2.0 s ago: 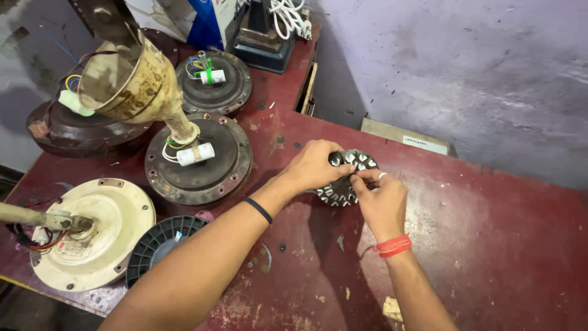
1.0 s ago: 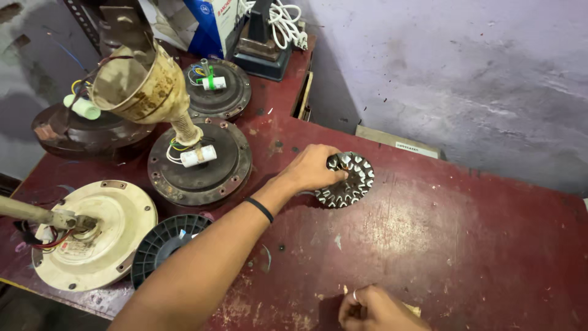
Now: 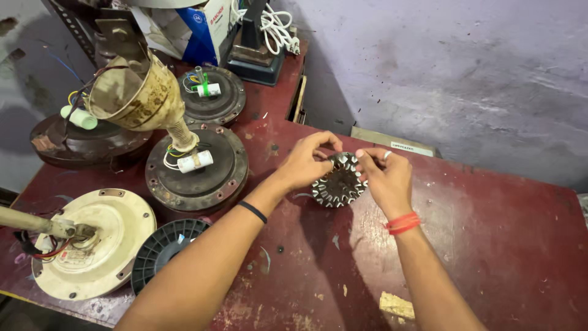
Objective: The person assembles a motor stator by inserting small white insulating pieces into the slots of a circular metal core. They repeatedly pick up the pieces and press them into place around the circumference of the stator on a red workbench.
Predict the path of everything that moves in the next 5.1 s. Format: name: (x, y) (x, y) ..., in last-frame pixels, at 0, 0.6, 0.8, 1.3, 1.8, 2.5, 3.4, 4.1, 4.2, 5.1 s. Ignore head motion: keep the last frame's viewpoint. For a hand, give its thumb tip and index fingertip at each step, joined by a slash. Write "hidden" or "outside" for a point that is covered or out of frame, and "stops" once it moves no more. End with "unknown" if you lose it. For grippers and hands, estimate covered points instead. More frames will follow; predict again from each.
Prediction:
left hand: (330, 163)/(338, 151) (327, 165)/(347, 152) (328, 166)/(348, 155) (330, 163)/(347, 151) (328, 158)/(344, 153) (338, 171)/(331, 156) (340, 173)/(337, 162) (341, 174)/(340, 168) (341, 174)/(340, 166) (339, 169)/(336, 159)
right hand: (360, 152)/(358, 154) (355, 147)/(353, 150) (355, 148)/(353, 150) (356, 149)/(354, 152) (337, 171)/(340, 169) (353, 165)/(348, 169) (363, 163)/(358, 166) (363, 168)/(359, 174) (363, 169)/(359, 175) (358, 199)/(354, 203)

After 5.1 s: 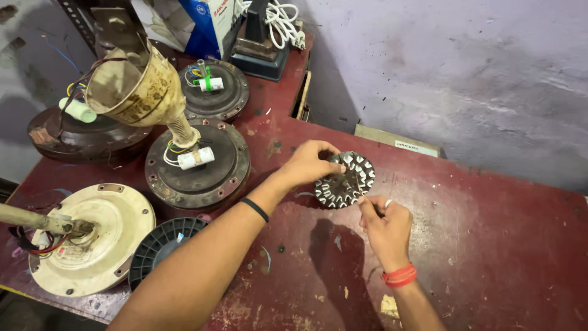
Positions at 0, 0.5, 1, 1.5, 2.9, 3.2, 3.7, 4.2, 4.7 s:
black spool of copper wire: (168, 253) (168, 253) (168, 253) (168, 253) (273, 224) (260, 223) (263, 210) (236, 230) (188, 242)
left hand: (343, 169)/(340, 159) (346, 172)/(336, 158) (343, 170)/(333, 157) (343, 181)/(331, 156) (236, 223)/(237, 196) (258, 235)/(219, 192) (227, 206)/(227, 191) (195, 216)/(205, 193) (202, 250)/(172, 203)
right hand: (362, 200)/(358, 204) (361, 231)/(355, 236) (334, 272)/(333, 277) (334, 264)/(334, 270) (317, 281)/(302, 296) (338, 258)/(333, 251) (280, 291)/(269, 224) (369, 210)/(351, 221) (455, 234)/(439, 246)

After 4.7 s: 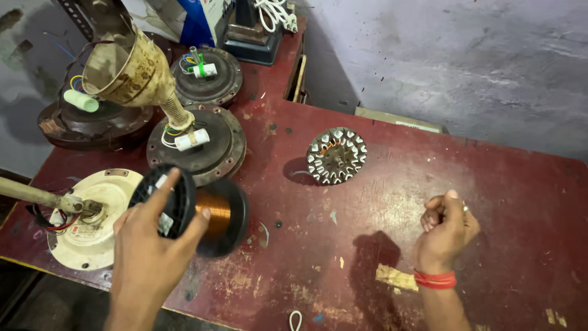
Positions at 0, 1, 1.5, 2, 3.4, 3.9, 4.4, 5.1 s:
black spool of copper wire: (191, 211) (205, 241) stops
left hand: (202, 214)/(172, 172) (332, 151)/(333, 102) (340, 135)/(340, 114) (336, 139)/(341, 121) (328, 133)/(338, 125) (330, 126)/(332, 122) (337, 132)/(328, 124) (338, 133)/(330, 129)
right hand: (450, 197)/(434, 210) (346, 141)/(353, 145) (350, 166)/(348, 166) (348, 129)/(347, 129) (349, 120)/(354, 113) (354, 137)/(356, 132) (353, 133)/(354, 128) (358, 132)/(360, 128)

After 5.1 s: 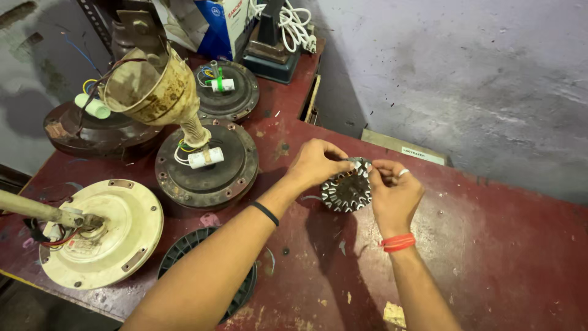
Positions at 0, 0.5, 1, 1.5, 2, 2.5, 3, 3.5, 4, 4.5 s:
left hand: (350, 166)/(342, 160) (348, 167)/(343, 161) (348, 170)/(341, 164) (349, 175)/(341, 163) (349, 179)/(341, 162) (349, 174)/(345, 163) stops
right hand: (372, 167)/(374, 163) (369, 157)/(371, 153) (367, 169)/(369, 165) (364, 180)/(365, 171) (367, 197)/(362, 194) (367, 220)/(364, 218) (357, 169)/(366, 152) (356, 174)/(361, 156) stops

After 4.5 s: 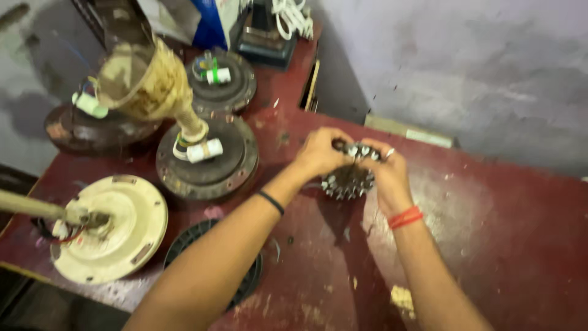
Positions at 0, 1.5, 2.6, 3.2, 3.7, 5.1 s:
left hand: (353, 160)/(349, 143) (355, 158)/(346, 136) (357, 157)/(352, 140) (355, 152)/(349, 143) (341, 162)/(361, 153) (344, 148)/(347, 140)
right hand: (361, 162)/(363, 142) (364, 177)/(363, 175) (362, 183)/(371, 180) (350, 171)/(362, 173) (357, 193)/(356, 192) (369, 152)/(369, 148)

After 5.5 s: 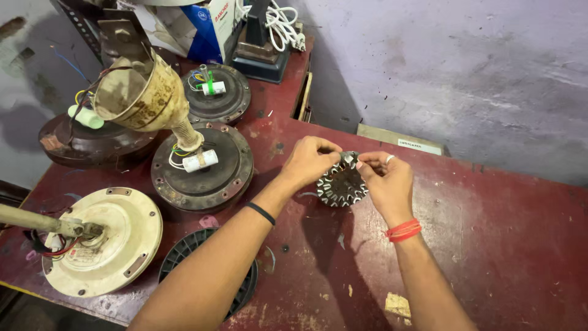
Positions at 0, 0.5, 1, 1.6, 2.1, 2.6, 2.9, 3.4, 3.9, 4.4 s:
left hand: (336, 156)/(335, 152) (334, 156)/(336, 157) (338, 159)/(338, 152) (333, 149)/(332, 150) (335, 148)/(336, 146) (334, 148)/(334, 146) (334, 153)/(334, 151) (344, 169)/(336, 159) (343, 171)/(336, 165) (342, 168)/(341, 149)
right hand: (361, 164)/(359, 159) (363, 162)/(362, 158) (358, 160)/(359, 158) (354, 169)/(356, 163) (347, 168)/(353, 162) (346, 176)/(348, 169) (346, 178)/(347, 169) (354, 177)/(361, 173) (370, 202)/(367, 199) (348, 268)/(344, 266)

